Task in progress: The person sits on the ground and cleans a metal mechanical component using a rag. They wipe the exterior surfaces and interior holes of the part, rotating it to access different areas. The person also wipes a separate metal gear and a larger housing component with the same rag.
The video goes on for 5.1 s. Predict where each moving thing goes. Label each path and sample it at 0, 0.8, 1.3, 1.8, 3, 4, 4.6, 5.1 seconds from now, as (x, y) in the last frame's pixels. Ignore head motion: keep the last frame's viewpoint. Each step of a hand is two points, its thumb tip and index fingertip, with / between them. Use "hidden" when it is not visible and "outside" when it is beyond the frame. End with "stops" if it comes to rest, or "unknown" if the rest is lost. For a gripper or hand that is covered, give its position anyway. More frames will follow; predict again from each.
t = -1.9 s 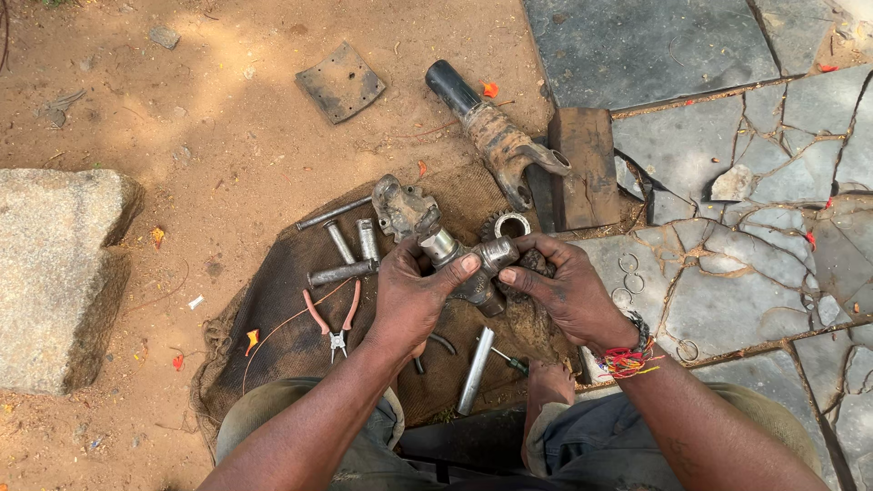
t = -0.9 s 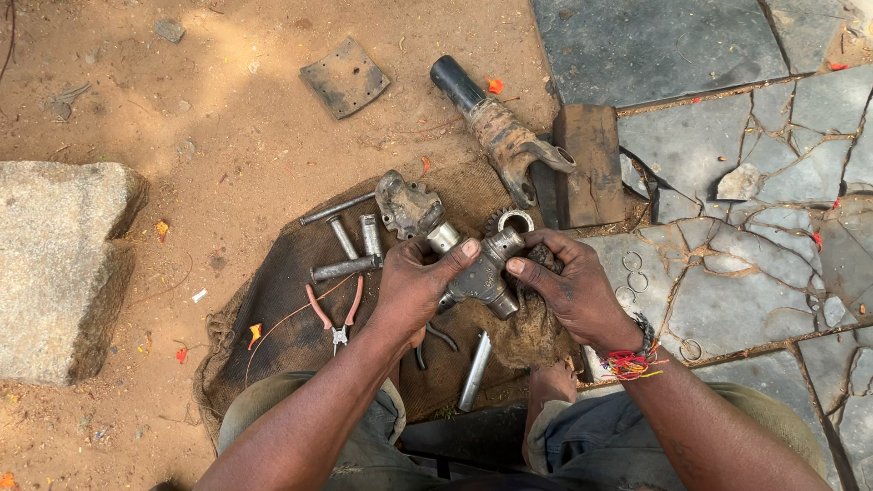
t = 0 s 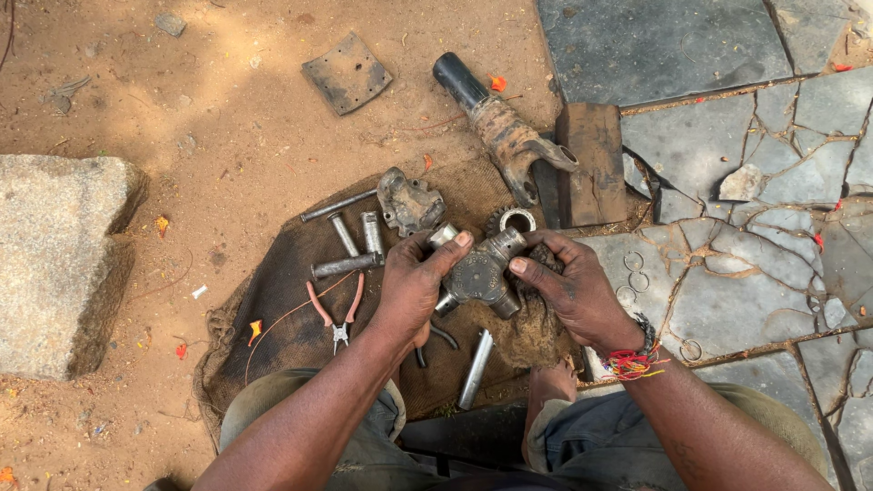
metal universal joint cross: (476, 271) (467, 267) (489, 244) (491, 248) (499, 253) (512, 255) (577, 197) (679, 159)
dirty brown rag: (532, 316) (523, 347) (534, 272) (538, 276) (537, 273) (502, 331) (523, 291) (437, 208)
left hand: (465, 240)/(464, 248) (452, 231)/(452, 235) (458, 228)/(470, 234) (447, 225)/(460, 222) (489, 269)/(481, 235) (426, 221)/(468, 226) (509, 286)/(507, 275) (419, 206)/(425, 204)
right hand: (517, 265)/(512, 247) (512, 270)/(494, 286) (506, 285)/(522, 254) (511, 281)/(534, 247) (507, 287)/(532, 251) (540, 251)/(501, 265) (592, 207)/(563, 195) (698, 178)/(665, 151)

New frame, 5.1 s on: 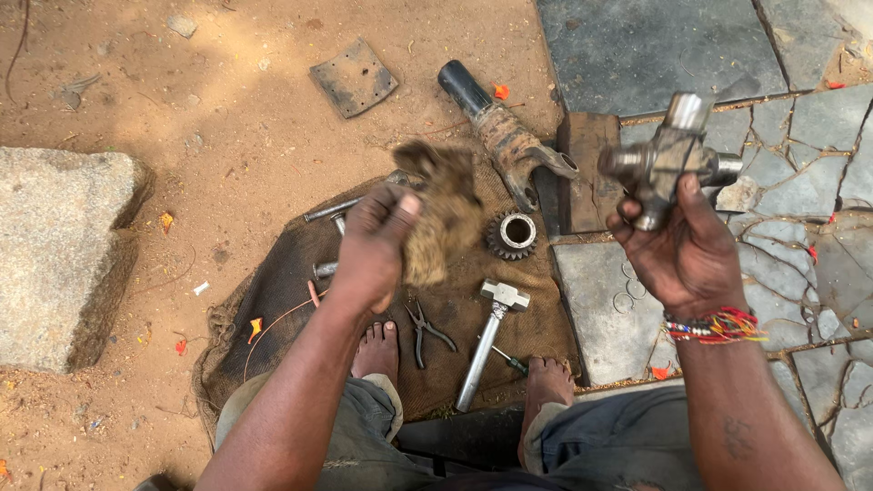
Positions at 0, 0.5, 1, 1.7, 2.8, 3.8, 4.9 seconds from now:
metal universal joint cross: (671, 162) (538, 275) (515, 300) (538, 299) (540, 301) (547, 303) (528, 287)
dirty brown rag: (436, 207) (492, 227) (500, 260) (460, 230) (515, 256) (479, 276) (500, 270)
left hand: (420, 206)/(425, 204) (472, 258)/(475, 205) (506, 263)/(509, 252) (407, 198)/(424, 197) (513, 266)/(524, 235) (489, 278)/(505, 257) (514, 291)/(513, 265)
right hand: (689, 181)/(657, 155) (553, 267)/(522, 255) (523, 289)/(512, 257) (541, 311)/(524, 274) (545, 291)/(522, 259) (557, 319)/(526, 265) (509, 307)/(520, 270)

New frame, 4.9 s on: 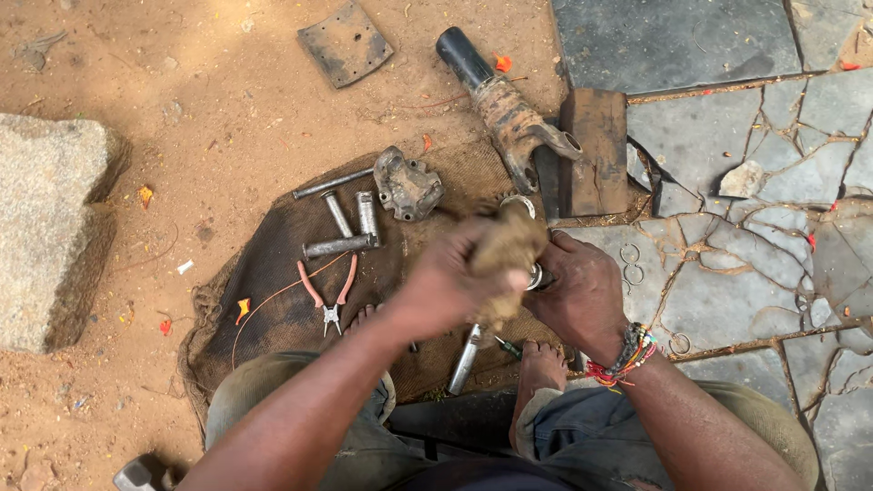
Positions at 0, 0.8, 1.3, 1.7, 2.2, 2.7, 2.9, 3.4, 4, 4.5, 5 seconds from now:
metal universal joint cross: (533, 273) (551, 263) (526, 292) (588, 247) (563, 220) (545, 216) (530, 221) (536, 237) (554, 250) (537, 239) (522, 271)
dirty brown rag: (506, 255) (472, 244) (488, 255) (493, 250) (500, 260) (493, 258) (483, 272) (469, 315) (482, 235) (513, 266) (465, 208)
left hand: (521, 278)/(520, 250) (462, 229)/(478, 214) (514, 246)/(514, 234) (490, 208)/(503, 208) (517, 230)/(529, 220) (531, 245)/(519, 211) (528, 256)/(520, 239) (498, 246)/(496, 248) (478, 208)/(488, 232) (533, 257)/(538, 237) (455, 171)/(457, 157)
right hand: (512, 293)/(525, 255) (559, 268)/(555, 235) (526, 301)/(516, 273) (630, 218)/(572, 214) (597, 201)/(560, 227) (574, 211)/(537, 222) (559, 221)/(529, 227) (566, 219)/(521, 208) (569, 210)/(547, 220) (534, 232)/(518, 233) (520, 235)/(516, 251)

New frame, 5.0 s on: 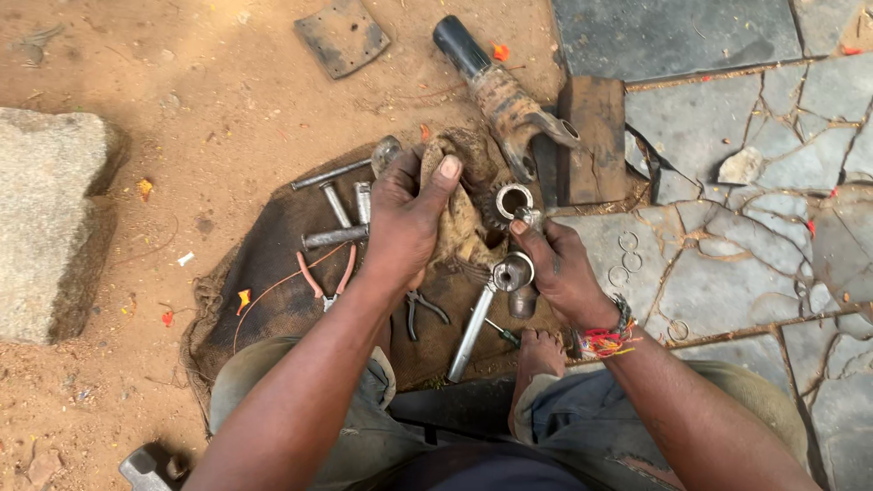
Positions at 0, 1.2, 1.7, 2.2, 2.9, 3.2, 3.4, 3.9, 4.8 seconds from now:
metal universal joint cross: (520, 265) (530, 286) (535, 279) (521, 269) (527, 263) (548, 252) (554, 245) (532, 249) (533, 237)
dirty brown rag: (461, 202) (520, 257) (522, 248) (471, 226) (477, 291) (481, 269) (498, 245) (475, 283) (461, 283)
left hand: (450, 165)/(453, 150) (527, 282)/(514, 238) (529, 267)/(512, 234) (468, 211)/(459, 192) (499, 231)/(506, 229) (510, 246)/(494, 208) (510, 284)/(488, 210) (523, 260)/(524, 221) (503, 232)/(500, 211)
right hand: (518, 229)/(514, 245) (515, 261)/(540, 250) (517, 254)/(537, 243) (512, 247)/(540, 247) (520, 238)/(528, 233) (555, 211)/(547, 226) (567, 202)/(551, 217) (553, 213)/(525, 229) (541, 234)/(538, 216)

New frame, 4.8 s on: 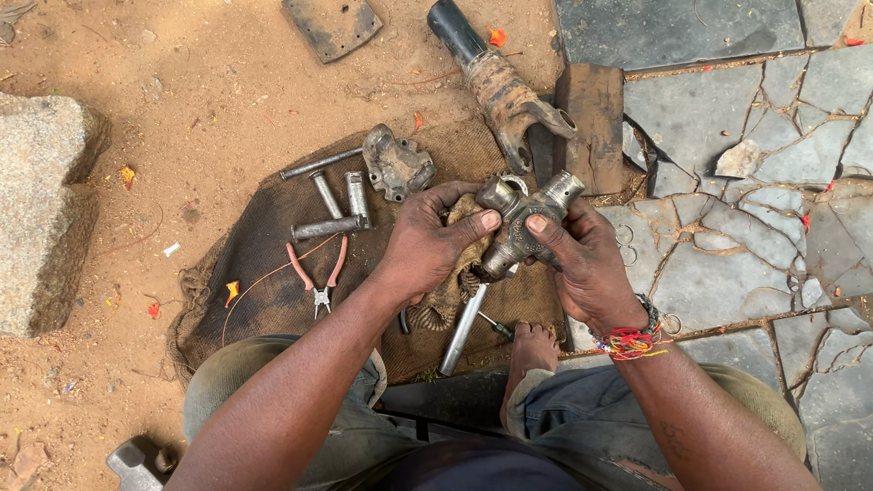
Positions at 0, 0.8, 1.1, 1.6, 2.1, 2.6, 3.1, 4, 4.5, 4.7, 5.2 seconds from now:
metal universal joint cross: (527, 225) (524, 226) (523, 226) (519, 220) (514, 216) (515, 225) (509, 233) (517, 229) (521, 227) (517, 222) (512, 216)
dirty brown rag: (452, 273) (449, 275) (449, 275) (446, 278) (441, 272) (446, 282) (440, 286) (443, 285) (444, 282) (443, 283) (440, 265)
left hand: (496, 220)/(493, 197) (489, 220)/(485, 199) (493, 218)/(489, 202) (478, 198)/(475, 188) (471, 193)/(473, 187) (486, 208)/(482, 208) (484, 219)/(487, 204) (482, 225)/(485, 194) (486, 231)/(490, 193) (485, 239)/(485, 195) (469, 207)/(472, 193)
right hand: (535, 222)/(532, 203) (529, 226)/(532, 204) (529, 228)/(530, 205) (574, 206)/(548, 207) (550, 224)/(532, 211) (539, 240)/(534, 208) (532, 266)/(533, 218) (528, 261)/(541, 204) (531, 260)/(545, 198) (530, 260)/(542, 182) (551, 235)/(515, 222)

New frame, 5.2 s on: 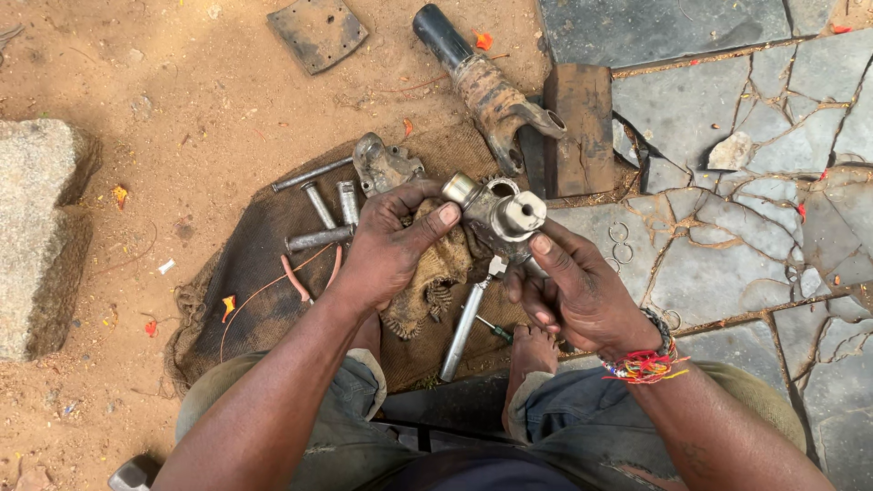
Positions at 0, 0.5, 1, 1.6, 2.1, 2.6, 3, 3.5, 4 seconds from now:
metal universal joint cross: (499, 222) (495, 229) (493, 232) (500, 231) (498, 245) (510, 253) (500, 250) (518, 252) (567, 192)
dirty brown rag: (430, 273) (429, 278) (428, 277) (426, 291) (430, 314) (447, 329) (463, 321) (468, 266) (469, 241)
left hand: (456, 214)/(460, 200) (455, 223)/(459, 195) (457, 225)/(460, 198) (460, 220)/(459, 191) (484, 255)/(477, 215) (483, 267)/(483, 221) (486, 261)/(484, 211) (483, 280)/(508, 217) (475, 235)/(459, 181)
right hand: (538, 240)/(504, 228) (526, 261)/(506, 208) (516, 265)/(505, 207) (506, 272)/(547, 184) (504, 281)/(523, 223) (504, 286)/(513, 235) (505, 293)/(512, 243) (504, 279)/(506, 262) (556, 212)/(565, 217)

